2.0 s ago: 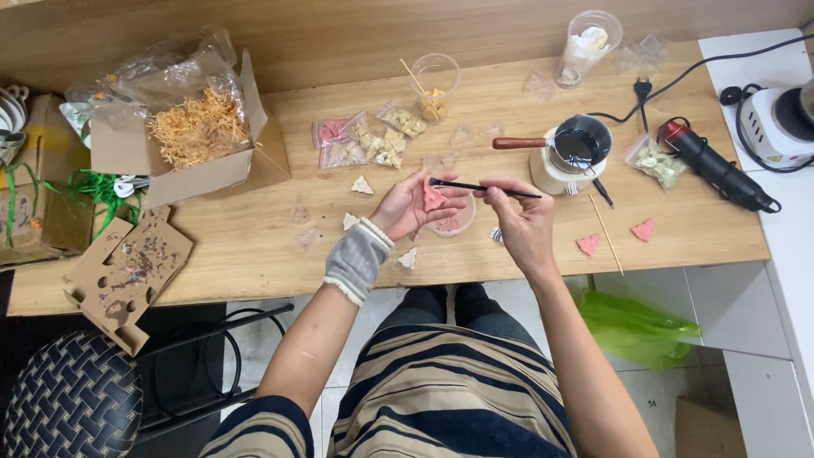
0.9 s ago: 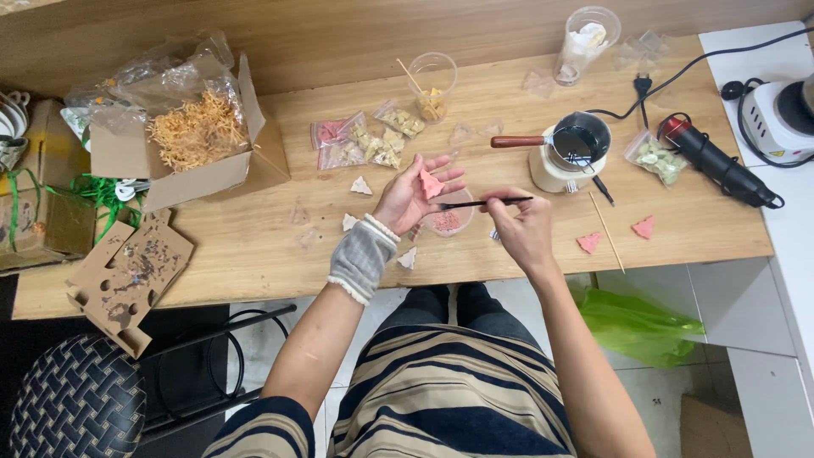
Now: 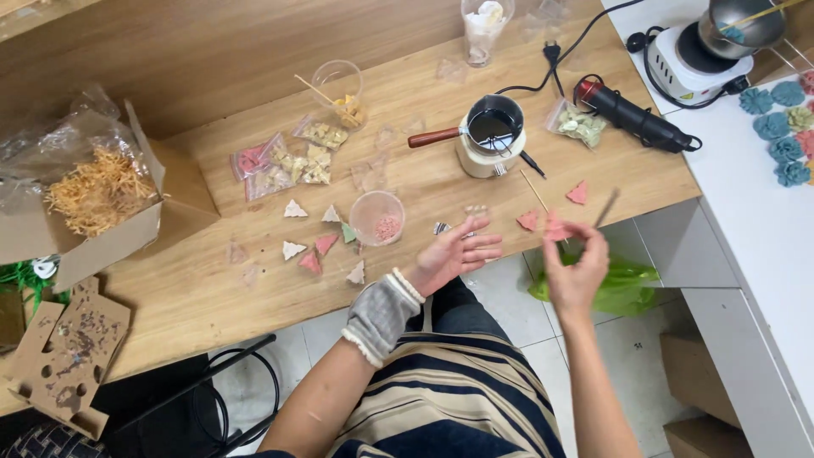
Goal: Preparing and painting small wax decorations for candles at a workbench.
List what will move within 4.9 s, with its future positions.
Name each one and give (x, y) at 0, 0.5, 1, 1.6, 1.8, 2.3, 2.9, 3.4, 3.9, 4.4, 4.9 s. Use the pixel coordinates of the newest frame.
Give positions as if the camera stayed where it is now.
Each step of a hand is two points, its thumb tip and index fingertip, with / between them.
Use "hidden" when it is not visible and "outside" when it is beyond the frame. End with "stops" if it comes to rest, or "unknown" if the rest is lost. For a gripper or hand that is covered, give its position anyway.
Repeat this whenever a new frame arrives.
thin black paintbrush: (603, 214) (613, 194) (566, 188) (474, 181) (360, 184) (301, 179) (354, 209) (395, 222) (390, 227) (375, 212) (372, 217)
pink wax tree: (556, 229) (598, 197) (595, 207) stops
pink wax tree: (528, 221) (528, 221) (531, 224) (451, 216) (382, 213) (347, 210) (359, 206) (370, 211) stops
left hand: (467, 219)/(490, 221) (420, 224)/(451, 223) (407, 232)/(437, 232) (402, 221)/(427, 215) (364, 198)/(394, 209) (341, 204)/(364, 196) (356, 204)/(364, 189) (370, 210)/(376, 198) (362, 207)/(370, 195) stops
right hand: (548, 237)/(571, 227) (550, 221)/(579, 202) (525, 234)/(542, 208) (452, 229)/(476, 192) (387, 229)/(396, 189) (359, 224)/(352, 185) (416, 197)/(408, 179) (456, 206)/(450, 200) (441, 209)/(436, 211) (443, 194)/(437, 192) (441, 197)/(435, 197)

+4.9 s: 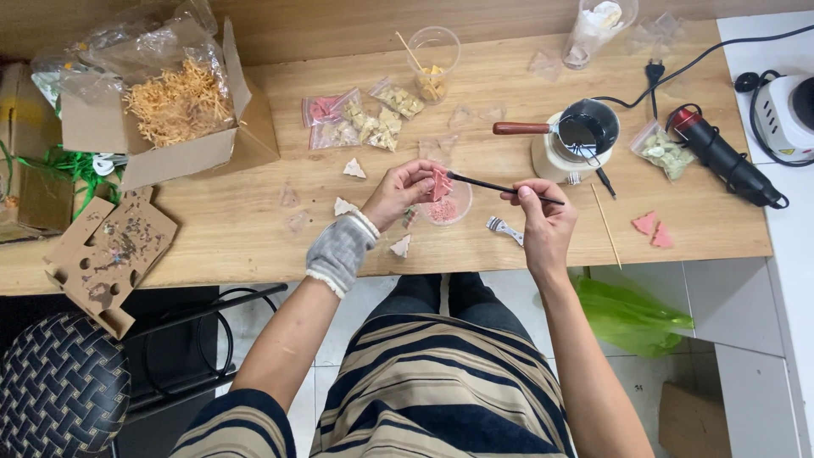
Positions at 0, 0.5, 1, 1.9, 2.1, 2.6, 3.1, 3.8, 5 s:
thin black paintbrush: (505, 188) (506, 197) (489, 201) (499, 213) (543, 193) (500, 172) stops
black-and-white striped scraper: (506, 229) (506, 229) (506, 229) (506, 229) (506, 229) (505, 229) (522, 200) (465, 187) hidden
left hand: (433, 180)/(444, 172) (433, 181)/(445, 172) (433, 178)/(443, 168) (430, 179)/(438, 169) (430, 179)/(436, 169) (419, 180)/(429, 169) (416, 170)/(433, 168) (444, 194)/(448, 169) (446, 189)/(438, 153)
right hand: (522, 188)/(515, 187) (520, 190)/(513, 190) (508, 198)/(502, 196) (514, 207)/(506, 207) (554, 196)/(547, 189) (503, 237)/(513, 225) (518, 213)/(523, 206) (464, 185)/(471, 183) (474, 199)/(457, 179)

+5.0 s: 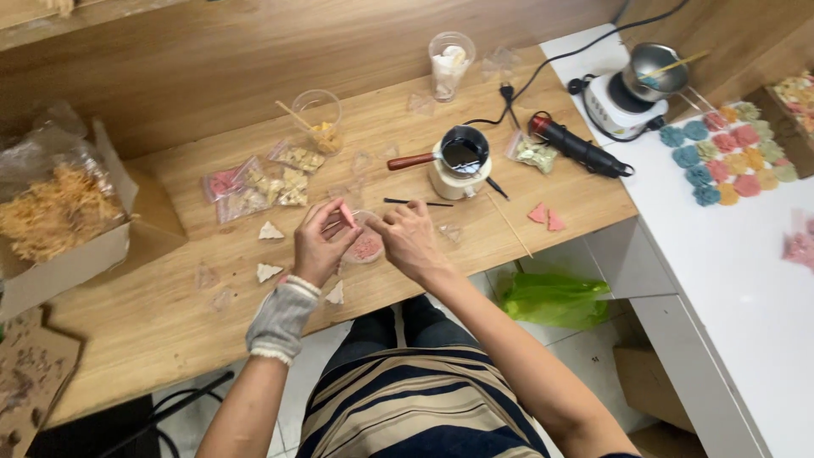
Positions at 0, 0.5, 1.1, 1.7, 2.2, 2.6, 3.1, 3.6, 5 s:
left hand: (359, 231)/(344, 200) (366, 228)/(348, 199) (368, 231)/(350, 199) (369, 230)/(351, 197) (367, 230)/(350, 198) (371, 231)/(352, 197) (373, 235)/(356, 201) (373, 235)/(356, 202) (337, 211)/(348, 192)
right hand: (387, 233)/(366, 219) (391, 227)/(370, 217) (396, 228)/(373, 219) (396, 227)/(374, 220) (401, 231)/(382, 227) (395, 220)/(375, 214) (399, 223)/(379, 217) (400, 223)/(380, 217) (393, 222)/(392, 218)

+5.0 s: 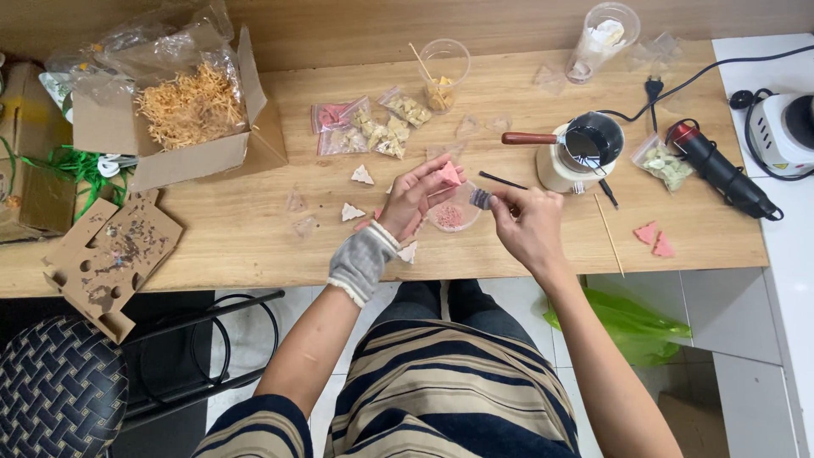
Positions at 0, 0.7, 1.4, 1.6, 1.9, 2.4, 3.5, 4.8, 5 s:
black-and-white striped scraper: (490, 202) (477, 191) stops
left hand: (437, 174)/(450, 156) (446, 185)/(454, 164) (442, 183)/(452, 164) (443, 186)/(452, 163) (445, 188)/(453, 164) (447, 190)/(454, 165) (454, 191)/(462, 174) (455, 182)/(462, 166) (458, 184)/(462, 169)
right hand: (493, 200)/(493, 196) (475, 188)/(478, 185) (475, 191)/(478, 188) (477, 192)/(479, 192) (473, 192)/(476, 191) (470, 192)/(473, 189) (484, 195)/(481, 190) (488, 202)/(486, 195) (485, 203)/(484, 195)

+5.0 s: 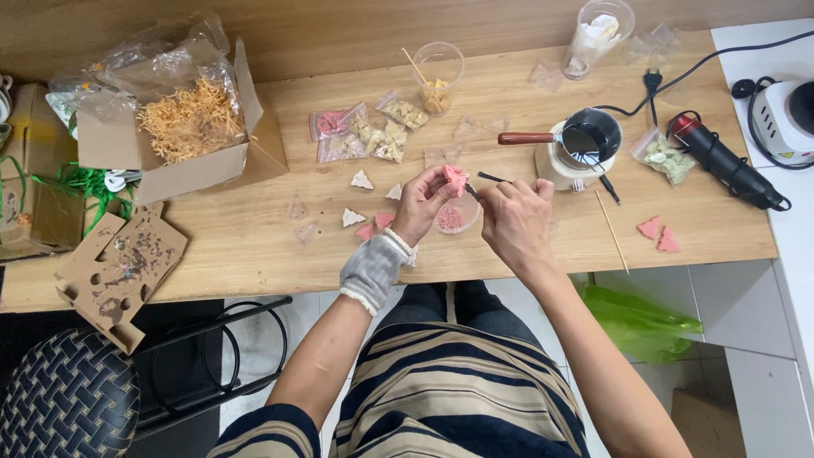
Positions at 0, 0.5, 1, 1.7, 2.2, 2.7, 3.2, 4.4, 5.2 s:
thin black paintbrush: (497, 179) (497, 179) (497, 179) (497, 179) (497, 179) (497, 179) (497, 179) (497, 179) (515, 165)
pink wax tree: (454, 179) (454, 179) (454, 178) (454, 176) (453, 175) (460, 197) (459, 199) (461, 202) (443, 188)
black-and-white striped scraper: (474, 193) (476, 194) (472, 191) (475, 183) (477, 191) (484, 218) (483, 231) (494, 225) (567, 239)
left hand: (455, 185)/(459, 170) (455, 186)/(457, 171) (458, 186)/(459, 170) (454, 183)/(457, 167) (453, 183)/(455, 165) (464, 204)/(460, 187) (463, 205)/(459, 188) (466, 208)/(461, 192) (440, 192)/(445, 173)
right hand: (483, 203)/(481, 195) (489, 206)/(483, 202) (486, 200)/(478, 197) (488, 192)/(484, 188) (490, 198)/(487, 194) (508, 228)/(485, 214) (502, 246)/(480, 225) (497, 224)/(496, 231) (511, 194)/(509, 180)

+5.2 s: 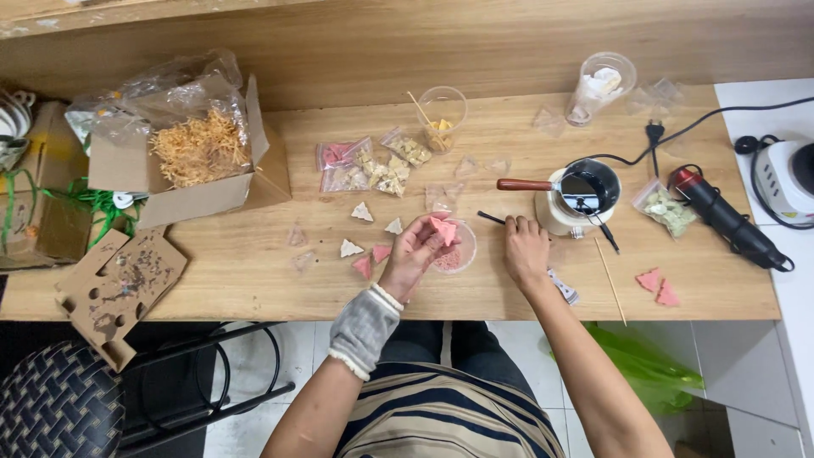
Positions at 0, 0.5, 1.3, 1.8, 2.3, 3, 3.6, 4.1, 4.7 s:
thin black paintbrush: (511, 224) (504, 200) (489, 349) (516, 340) (519, 343) (502, 317) (503, 298) (506, 290) (509, 304)
left hand: (440, 235)/(446, 216) (441, 240)/(450, 225) (451, 243)/(462, 228) (445, 235)/(455, 224) stops
right hand: (513, 235)/(511, 221) (514, 225)/(505, 192) (500, 230)/(490, 233) (504, 236)/(499, 235) (491, 242)/(488, 238) (495, 227)/(488, 227) (494, 220)/(488, 222) (497, 220)/(492, 222) (501, 217)/(495, 219)

